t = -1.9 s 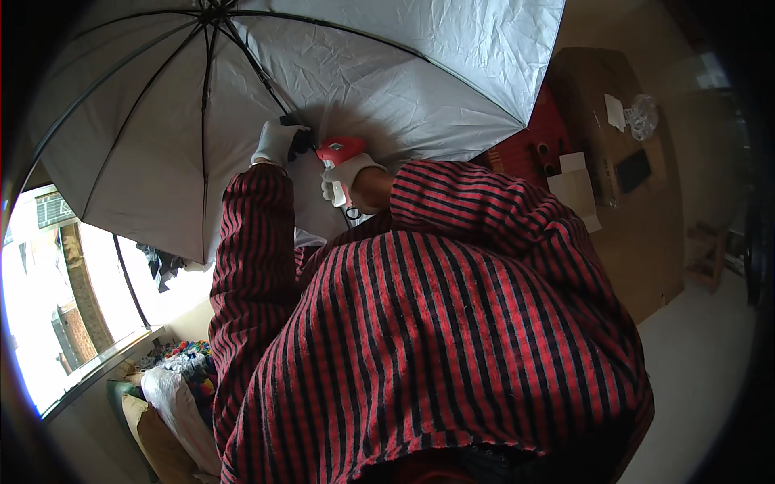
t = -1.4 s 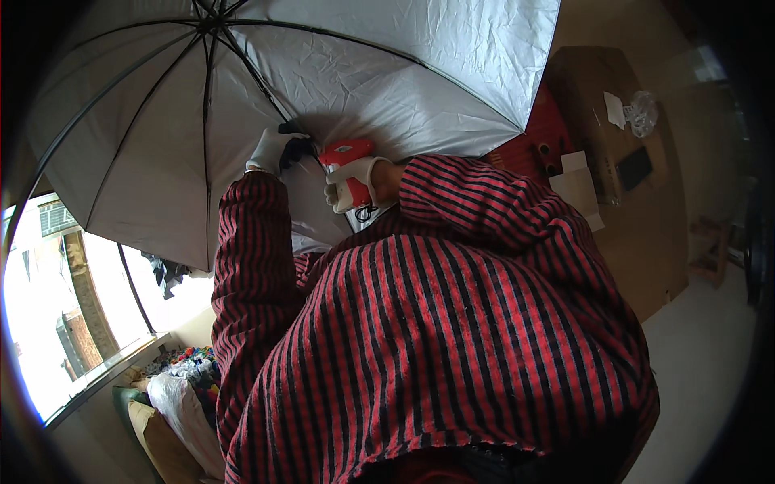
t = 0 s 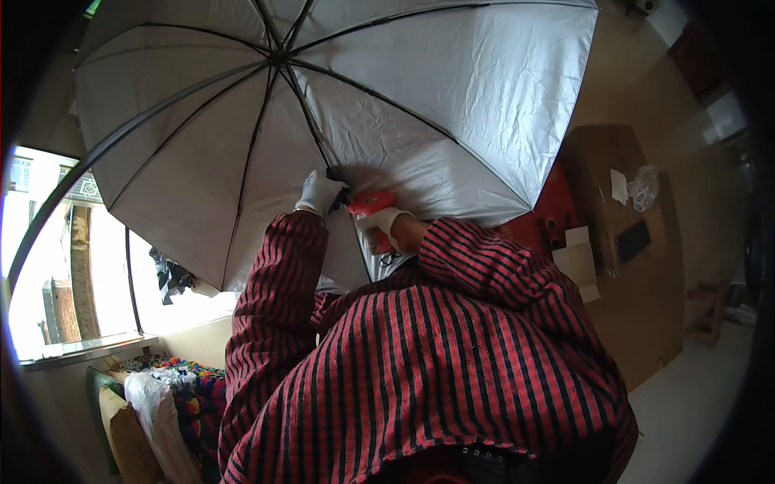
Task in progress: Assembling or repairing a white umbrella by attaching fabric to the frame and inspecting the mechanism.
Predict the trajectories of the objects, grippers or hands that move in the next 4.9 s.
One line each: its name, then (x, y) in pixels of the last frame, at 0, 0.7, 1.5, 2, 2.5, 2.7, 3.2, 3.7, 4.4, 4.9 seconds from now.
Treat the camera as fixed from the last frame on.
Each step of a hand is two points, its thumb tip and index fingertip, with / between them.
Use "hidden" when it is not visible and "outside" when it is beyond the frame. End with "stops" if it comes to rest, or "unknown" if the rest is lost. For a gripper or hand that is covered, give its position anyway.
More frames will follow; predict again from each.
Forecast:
open silver-white umbrella: (317, 109) (322, 101) (329, 101) (323, 102) (324, 99) (322, 100) (325, 99) (325, 102) (333, 134) (335, 134)
red tagging gun: (372, 203) (350, 137) (338, 132) (340, 129) (341, 127) (341, 129) (339, 125) (340, 129) (358, 215) (356, 224)
left hand: (347, 184)/(342, 190) (237, 164)/(231, 159) (311, 143)/(312, 143) (307, 146)/(312, 145) (308, 145)/(312, 145) (307, 145)/(313, 145) (309, 147)/(314, 146) (313, 148)/(317, 149) (334, 188)/(325, 194) (334, 193)/(329, 200)
right hand: (356, 222)/(361, 225) (330, 156)/(333, 164) (319, 150)/(322, 151) (325, 148)/(323, 146) (328, 150)/(326, 150) (327, 150)/(326, 148) (321, 150)/(321, 146) (325, 149)/(329, 154) (338, 233)/(339, 236) (334, 241)/(336, 243)

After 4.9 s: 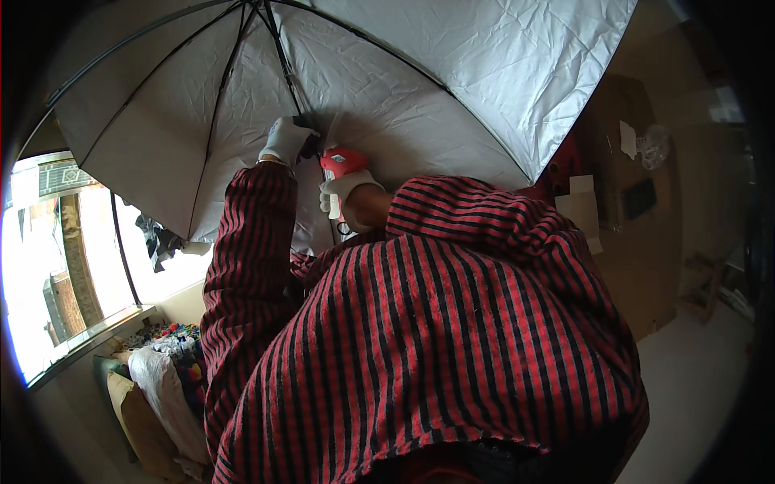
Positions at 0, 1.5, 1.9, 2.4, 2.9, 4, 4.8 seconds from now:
open silver-white umbrella: (315, 67) (309, 54) (307, 49) (302, 40) (279, 15) (309, 32) (308, 33)
red tagging gun: (343, 162) (346, 156) (347, 155) (348, 154) (342, 137) (332, 68) (324, 71)
left hand: (316, 130)/(311, 138) (315, 127)/(315, 136) (317, 125)/(318, 135) (320, 128)/(319, 135) (261, 110)/(253, 103) (299, 82)/(292, 84) (296, 87)/(295, 86)
right hand: (320, 182)/(322, 185) (328, 179)/(328, 180) (327, 177)/(330, 179) (330, 176)/(335, 177) (327, 161)/(328, 160) (316, 93)/(318, 98) (301, 92)/(303, 95)

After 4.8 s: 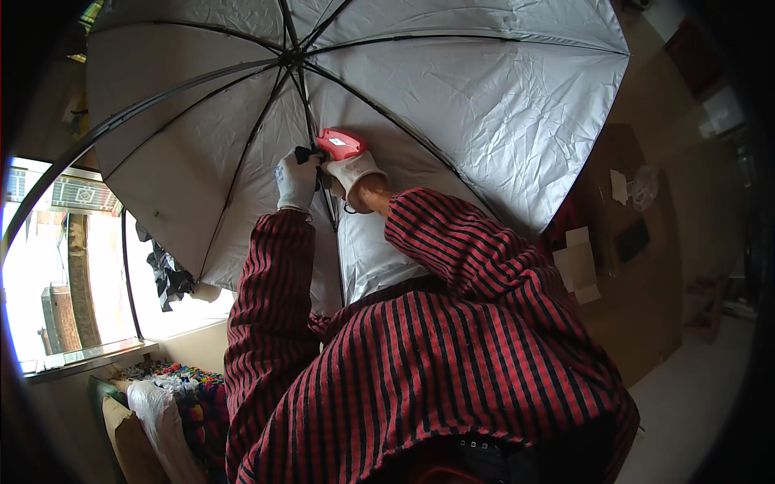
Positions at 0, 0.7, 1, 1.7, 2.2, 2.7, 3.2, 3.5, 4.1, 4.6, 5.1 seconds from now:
open silver-white umbrella: (327, 105) (325, 106) (324, 107) (327, 106) (324, 106) (325, 110) (340, 140) (342, 138) (337, 140) (334, 137) (338, 133)
red tagging gun: (341, 144) (346, 142) (345, 142) (342, 137) (339, 137) (346, 140) (363, 221) (361, 228) (363, 228) (366, 223) (368, 222)
left hand: (316, 157)/(315, 155) (315, 158)/(318, 157) (314, 160)/(318, 157) (315, 161)/(319, 159) (316, 160)/(320, 158) (316, 155)/(320, 155) (335, 192)/(329, 201) (339, 201)/(328, 202) (338, 199)/(330, 204) (337, 196)/(335, 202) (338, 195)/(337, 204)
right hand: (321, 162)/(322, 165) (327, 161)/(328, 157) (329, 161)/(325, 161) (325, 157)/(322, 159) (322, 155)/(321, 158) (331, 162)/(330, 163) (341, 233)/(343, 239) (337, 242)/(341, 247) (343, 245)/(345, 250) (351, 244)/(350, 247) (349, 242)/(348, 246)

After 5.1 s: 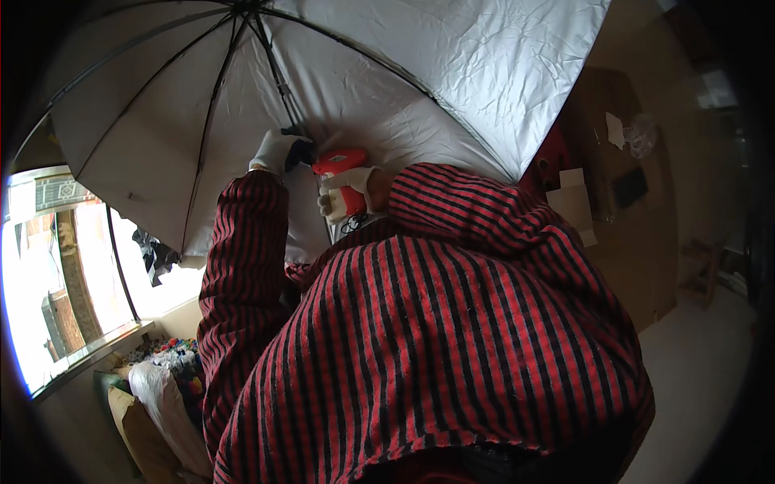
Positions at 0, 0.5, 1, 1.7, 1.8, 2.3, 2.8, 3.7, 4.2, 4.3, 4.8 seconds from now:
open silver-white umbrella: (303, 73) (300, 70) (289, 52) (284, 50) (287, 52) (289, 47) (290, 51) (283, 49) (287, 49) (288, 48) (291, 70)
red tagging gun: (340, 162) (340, 162) (335, 159) (349, 92) (350, 94) (322, 83) (311, 82) (312, 71) (309, 73) (313, 73) (340, 128)
left hand: (307, 136)/(307, 147) (308, 136)/(308, 145) (291, 137)/(283, 133) (256, 134)/(234, 131) (306, 153)/(284, 148) (292, 109)/(285, 114) (281, 103)/(286, 99) (282, 103)/(288, 101) (284, 104)/(290, 104) (286, 102)/(291, 102) (295, 114)/(297, 120)
right hand: (321, 185)/(321, 190) (321, 183)/(324, 186) (319, 179)/(319, 180) (333, 110)/(334, 110) (333, 112)/(334, 112) (298, 103)/(298, 103) (290, 102)/(291, 103) (294, 92)/(290, 97) (291, 91)/(290, 100) (293, 92)/(295, 100) (321, 145)/(322, 153)

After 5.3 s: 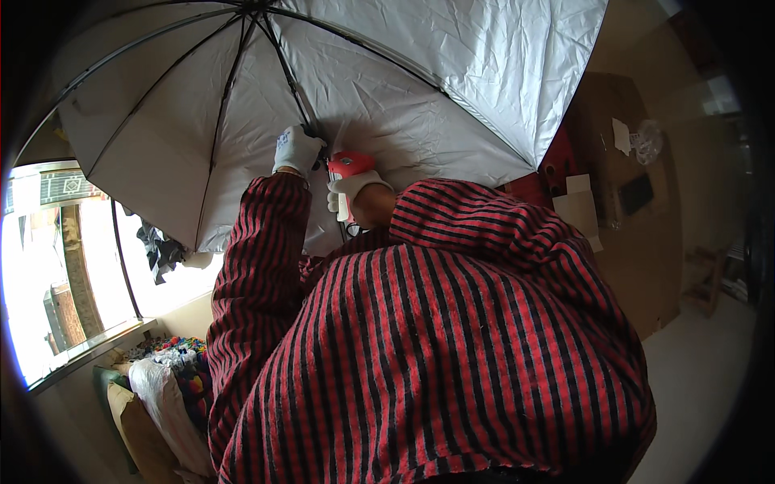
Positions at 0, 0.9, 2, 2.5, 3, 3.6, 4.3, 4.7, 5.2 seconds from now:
open silver-white umbrella: (306, 73) (310, 73) (273, 52) (299, 48) (291, 58) (295, 57) (294, 47) stops
red tagging gun: (350, 163) (357, 162) (333, 107) (383, 102) (403, 89) (384, 88) (320, 79) (327, 69) (326, 63)
left hand: (322, 139)/(314, 143) (320, 137)/(319, 143) (228, 126)/(223, 116) (241, 127)/(220, 122) (329, 152)/(313, 147) (331, 141)/(318, 143) (293, 98)/(295, 97) (293, 96)/(298, 93) (297, 92)/(301, 94)
right hand: (328, 185)/(330, 189) (335, 182)/(335, 185) (317, 132)/(319, 136) (359, 121)/(360, 126) (381, 96)/(384, 100) (363, 100)/(365, 97) (302, 97)/(307, 97) (312, 86)/(308, 86) (317, 82)/(312, 84)

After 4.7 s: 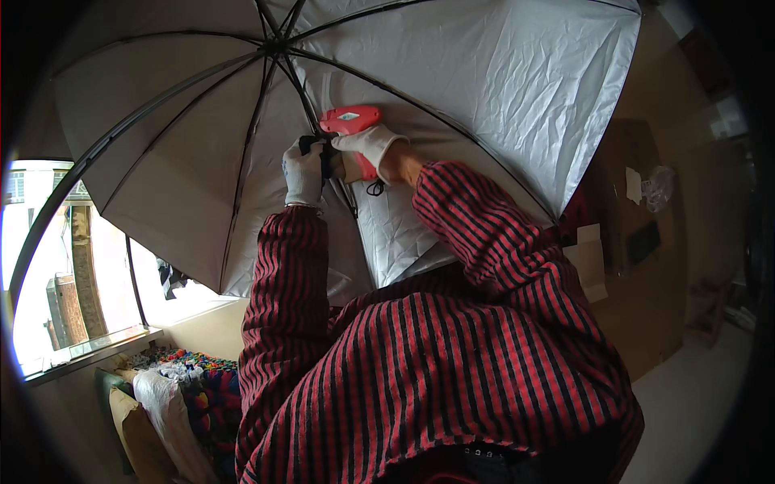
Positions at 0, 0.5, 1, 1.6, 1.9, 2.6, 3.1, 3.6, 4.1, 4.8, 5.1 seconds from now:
open silver-white umbrella: (320, 93) (318, 91) (319, 94) (324, 96) (325, 89) (322, 112) (333, 130) stops
red tagging gun: (350, 121) (350, 115) (351, 118) (351, 120) (352, 117) (363, 125) (376, 195) (372, 207) (372, 206) (377, 202) (377, 201)
left hand: (317, 143)/(322, 140) (321, 140)/(325, 142) (324, 143)/(329, 144) (327, 144)/(332, 145) (326, 142)/(331, 143) (326, 138)/(330, 139) (348, 175)/(344, 181) (347, 180)/(343, 187) (347, 178)/(344, 186) stops
right hand: (336, 138)/(332, 136) (341, 135)/(336, 134) (341, 138)/(340, 135) (339, 141)/(337, 137) (337, 139)/(338, 143) (349, 146)/(354, 146) (354, 216)/(354, 222) (350, 228)/(348, 233) (355, 226)/(354, 233) (361, 226)/(358, 229) (365, 224)/(362, 228)

